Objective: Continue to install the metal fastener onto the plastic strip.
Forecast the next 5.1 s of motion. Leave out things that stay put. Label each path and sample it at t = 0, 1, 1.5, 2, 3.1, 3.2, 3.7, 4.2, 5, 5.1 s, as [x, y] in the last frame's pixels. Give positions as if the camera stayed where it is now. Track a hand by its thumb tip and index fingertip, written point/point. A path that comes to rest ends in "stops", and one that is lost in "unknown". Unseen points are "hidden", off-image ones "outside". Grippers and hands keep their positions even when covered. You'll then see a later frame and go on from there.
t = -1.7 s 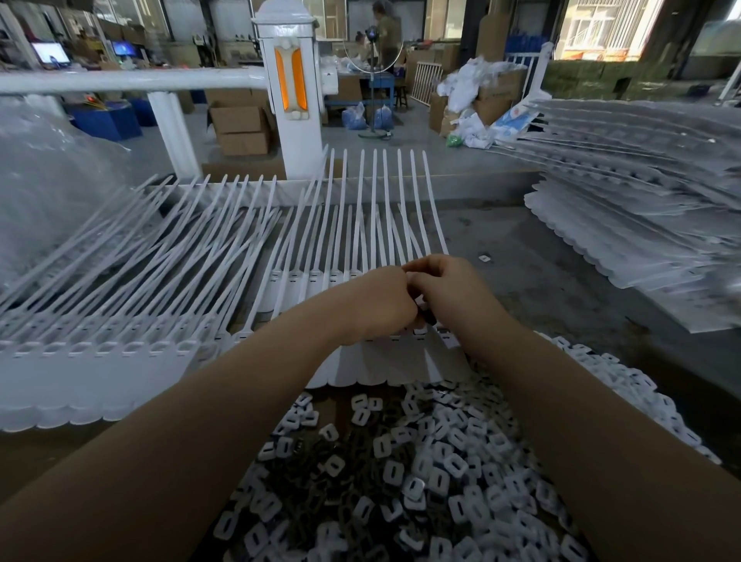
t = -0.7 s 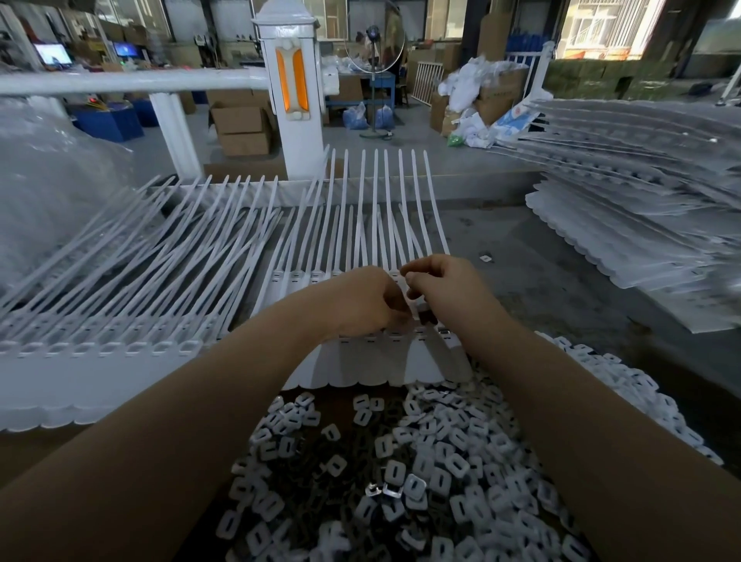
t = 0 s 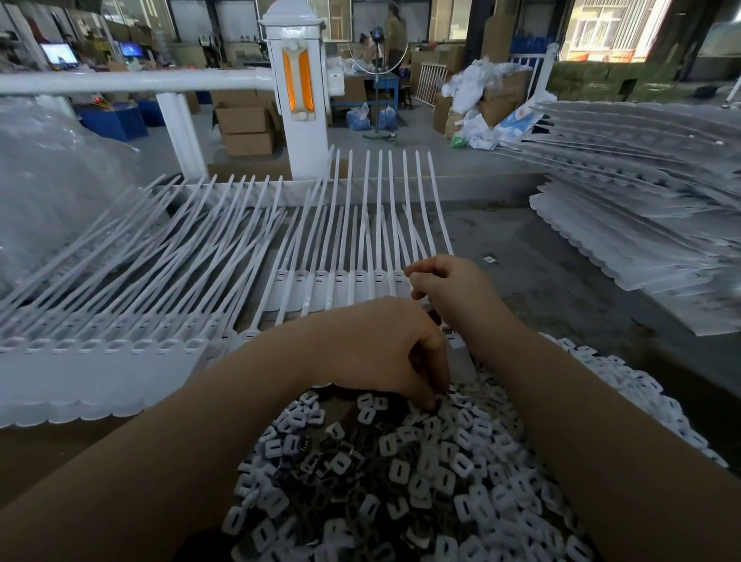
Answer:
white plastic seal strip: [364, 272] [379, 309] [379, 309] [360, 273] [362, 270] [362, 265] [362, 267] [350, 284] [373, 254] [367, 253]
small metal fastener: hidden [378, 273] [394, 276] hidden hidden hidden hidden hidden hidden hidden
left hand: [440, 400]/[453, 387] [388, 285]/[385, 268] [390, 277]/[388, 277] [450, 312]/[445, 318] [446, 324]/[462, 327] [443, 325]/[464, 326] [393, 347]/[417, 306] [328, 401]/[346, 325] [348, 350]/[351, 269] [352, 344]/[354, 266]
right hand: [415, 275]/[403, 271] [402, 269]/[398, 273] [395, 271]/[393, 278] [437, 254]/[430, 257] [437, 253]/[431, 259] [436, 253]/[431, 258] [437, 251]/[429, 254] [437, 253]/[432, 255] [473, 240]/[465, 248] [474, 241]/[458, 244]

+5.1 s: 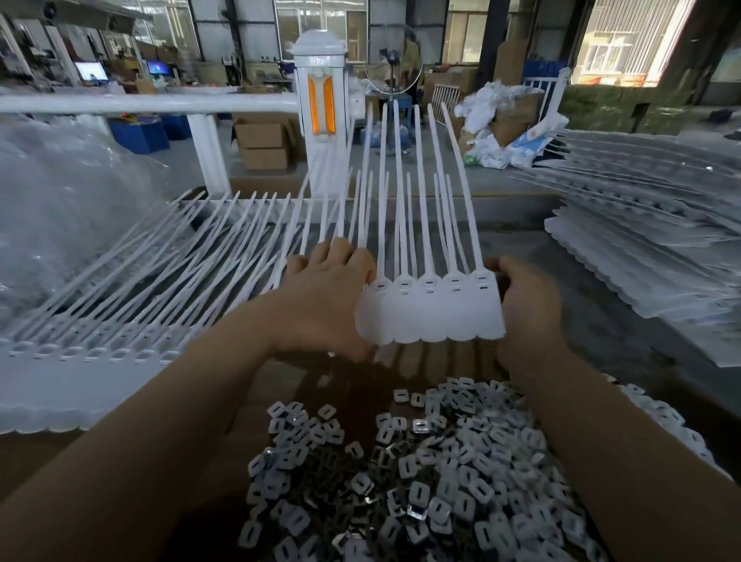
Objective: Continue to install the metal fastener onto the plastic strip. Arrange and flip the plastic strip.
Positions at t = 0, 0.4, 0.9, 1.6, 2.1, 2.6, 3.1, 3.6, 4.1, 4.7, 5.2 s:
white plastic seal strip: [388, 272] [385, 275] [383, 275] [382, 274] [365, 274] stops
white plastic seal strip: [161, 301] [161, 301] [161, 301] [161, 301] [161, 301] [149, 292] [144, 296] [149, 258] [337, 258] [359, 299] [382, 298]
left hand: [371, 362]/[374, 284] [377, 345]/[379, 286] [370, 333]/[364, 280] [375, 326]/[366, 280] [261, 375]/[233, 321] [248, 357]/[231, 340] [220, 255]/[192, 293] [332, 237]/[293, 254] [345, 278]/[339, 234] [333, 358]/[344, 312] [315, 331]/[310, 288]
right hand: [493, 264]/[476, 265] [476, 269]/[474, 260] [445, 292]/[458, 277] [412, 306]/[410, 300] [418, 302]/[410, 299] [410, 296]/[398, 299] [408, 298]/[397, 300] [342, 340]/[329, 304] [434, 274]/[427, 263] [465, 288]/[490, 287] [363, 357]/[349, 316]

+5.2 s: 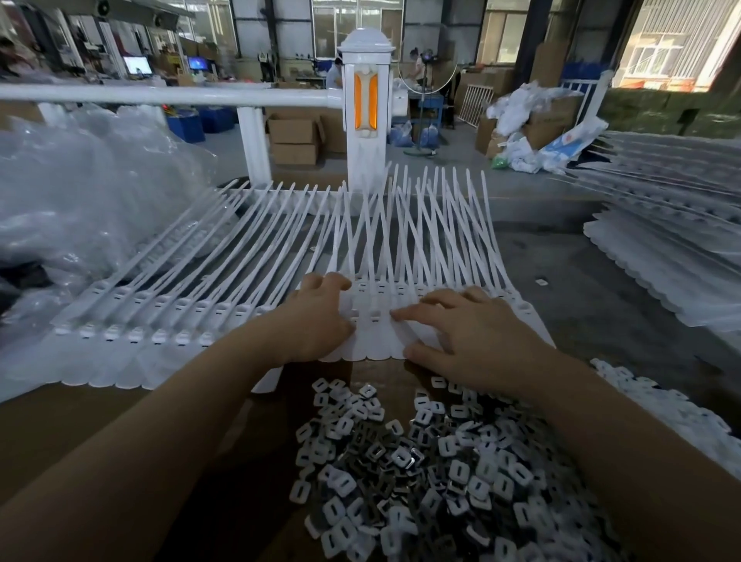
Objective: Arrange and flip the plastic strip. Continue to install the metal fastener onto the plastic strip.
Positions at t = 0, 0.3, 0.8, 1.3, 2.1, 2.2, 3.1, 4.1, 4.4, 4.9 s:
white plastic seal strip: [423, 290] [423, 293] [426, 307] stops
small metal fastener: hidden hidden hidden hidden [379, 322] [380, 322] [381, 315] [339, 331] stops
left hand: [355, 318]/[350, 278] [351, 334]/[361, 298] [351, 352]/[366, 307] [347, 363]/[368, 310] [373, 318]/[376, 334] [378, 314]/[382, 333] [375, 314]/[375, 324] [345, 330]/[335, 332] [344, 330]/[334, 330] [341, 330]/[338, 327]
right hand: [402, 344]/[389, 306] [399, 356]/[392, 319] [371, 434]/[356, 421] [361, 432]/[349, 426] [382, 324]/[378, 318] [384, 323]/[381, 319] [384, 309]/[382, 315] [387, 326]/[387, 330] stops

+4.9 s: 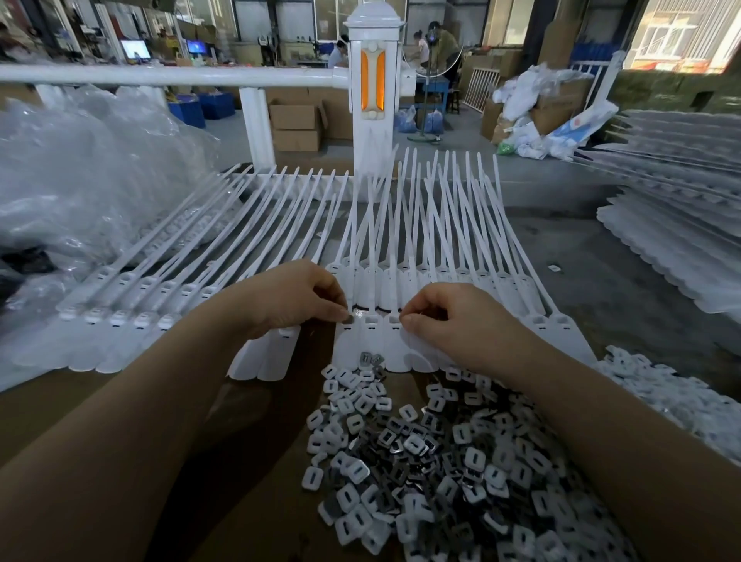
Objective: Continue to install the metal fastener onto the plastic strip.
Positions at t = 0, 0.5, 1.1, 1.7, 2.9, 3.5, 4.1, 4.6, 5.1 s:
small metal fastener: hidden hidden [409, 414] [397, 320] [349, 320] hidden hidden hidden hidden
small metal fastener: hidden hidden hidden hidden hidden hidden [377, 374] [384, 353] [396, 322]
left hand: [351, 317]/[348, 314] [350, 313]/[350, 313] [355, 319]/[350, 315] [399, 315]/[402, 325] [350, 312]/[351, 318] [352, 320]/[348, 315] [352, 318]/[348, 314] [367, 309]/[368, 311] [394, 318]/[394, 326]
right hand: [399, 313]/[398, 316] [400, 315]/[397, 318] [403, 403]/[396, 393] [394, 329]/[403, 319] [402, 324]/[403, 325] [384, 347]/[362, 343] [374, 373]/[371, 368] [383, 357]/[387, 351] [394, 320]/[398, 326]

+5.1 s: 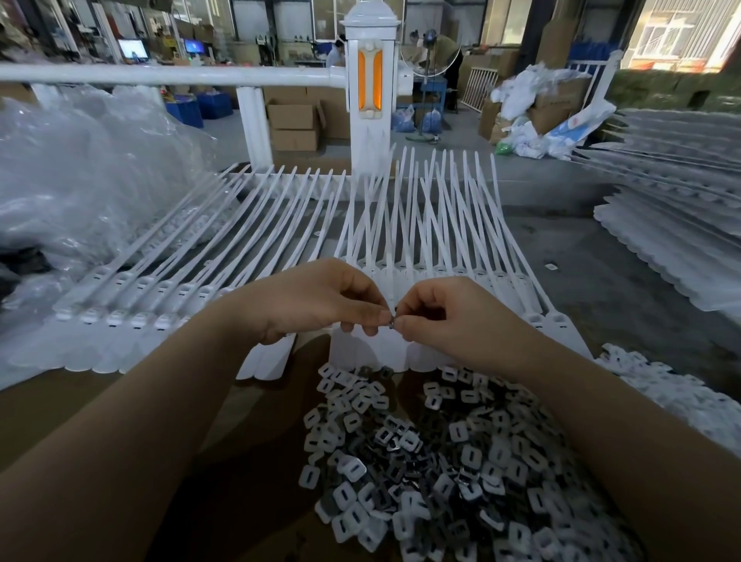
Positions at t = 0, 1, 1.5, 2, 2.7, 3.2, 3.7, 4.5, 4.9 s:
small metal fastener: [393, 320] [371, 319] [368, 320] hidden hidden hidden hidden hidden hidden
small metal fastener: [364, 373] [364, 373] [364, 373] [365, 374] [391, 302] [397, 294] hidden hidden hidden
left hand: [390, 316]/[390, 324] [376, 316]/[364, 317] [362, 318]/[367, 313] [363, 323]/[374, 317] [384, 301]/[387, 304] [391, 293]/[392, 299] [372, 306]/[367, 312] [371, 311]/[367, 315] [372, 315]/[361, 314]
right hand: [390, 318]/[394, 324] [399, 305]/[395, 309] [398, 306]/[394, 310] [373, 377]/[367, 371] [396, 299]/[389, 299] [401, 286]/[397, 294] [402, 298]/[396, 303] stops

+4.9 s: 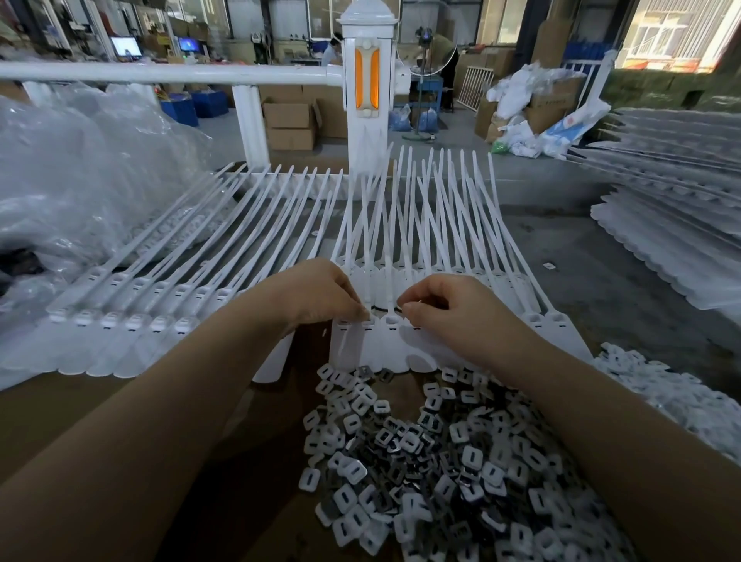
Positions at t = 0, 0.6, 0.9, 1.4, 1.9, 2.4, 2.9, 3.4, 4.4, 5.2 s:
small metal fastener: hidden hidden hidden [373, 377] [392, 315] [400, 302] [403, 299] [398, 307] [389, 320] hidden
left hand: [370, 315]/[360, 314] [370, 321]/[360, 317] [372, 320]/[361, 315] [371, 318]/[361, 313] [371, 308]/[365, 309] [399, 300]/[396, 306] [397, 301]/[399, 309] [404, 295]/[398, 303] [391, 321]/[381, 317] [388, 315]/[381, 315]
right hand: [402, 302]/[395, 301] [381, 357]/[378, 353] [374, 378]/[357, 356] [372, 375]/[367, 370] [392, 307]/[388, 316] [400, 290]/[401, 303] [406, 289]/[401, 300] [411, 287]/[410, 297] [406, 306]/[398, 305] [378, 394]/[379, 384]

